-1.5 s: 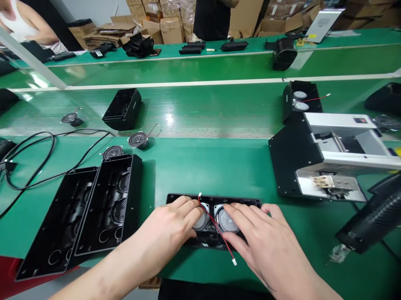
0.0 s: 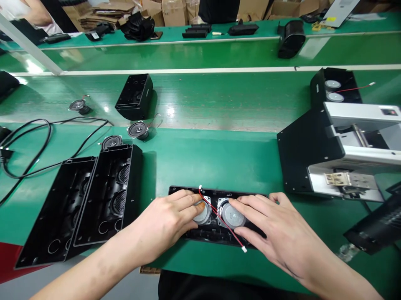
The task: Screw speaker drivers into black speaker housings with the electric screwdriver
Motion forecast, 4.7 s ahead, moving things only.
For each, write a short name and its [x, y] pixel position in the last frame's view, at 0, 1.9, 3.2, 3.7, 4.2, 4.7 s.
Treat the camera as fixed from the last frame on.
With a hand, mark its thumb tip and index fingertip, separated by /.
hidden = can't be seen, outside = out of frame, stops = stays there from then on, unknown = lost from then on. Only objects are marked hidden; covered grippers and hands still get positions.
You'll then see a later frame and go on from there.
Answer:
silver speaker driver with red wire: [231, 214] [282, 227] stops
silver speaker driver with red wire: [201, 211] [251, 220] stops
black electric screwdriver: [378, 227] hidden hidden hidden outside outside

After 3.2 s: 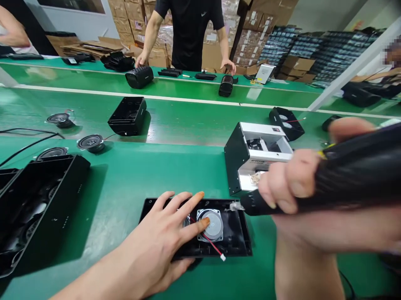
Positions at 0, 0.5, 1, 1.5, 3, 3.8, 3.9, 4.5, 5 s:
black electric screwdriver: [341, 177] [312, 152] [295, 159] [282, 166] [328, 177] [251, 164] stops
left hand: [187, 253]/[211, 225] [187, 249]/[212, 221] [183, 247]/[212, 221] [186, 246]/[210, 219] [190, 264]/[216, 232] stops

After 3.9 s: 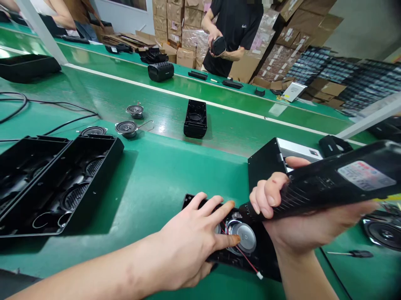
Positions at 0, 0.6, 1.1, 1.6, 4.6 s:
black electric screwdriver: [326, 183] [334, 182] [325, 182] [311, 189] outside
left hand: [214, 265]/[240, 240] [217, 262]/[243, 239] [214, 264]/[242, 239] [216, 265]/[240, 237] [265, 247]/[240, 242]
right hand: outside/[294, 161] outside/[284, 168] outside/[294, 156] outside/[298, 156] unknown

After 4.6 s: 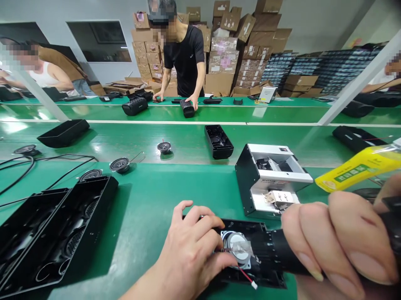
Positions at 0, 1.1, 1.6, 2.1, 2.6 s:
black electric screwdriver: [345, 246] hidden [258, 198] [256, 199] [253, 197]
left hand: [242, 253]/[221, 254] outside/[223, 243] [221, 299]/[225, 244] [219, 296]/[225, 241] [219, 293]/[229, 240]

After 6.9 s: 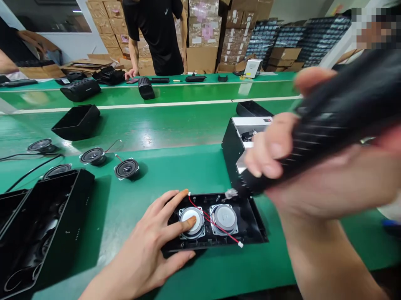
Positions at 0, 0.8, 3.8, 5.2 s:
black electric screwdriver: [329, 117] [219, 138] hidden [185, 150]
left hand: [186, 244]/[194, 224] [191, 250]/[196, 224] [187, 258]/[199, 225] [190, 256]/[199, 224]

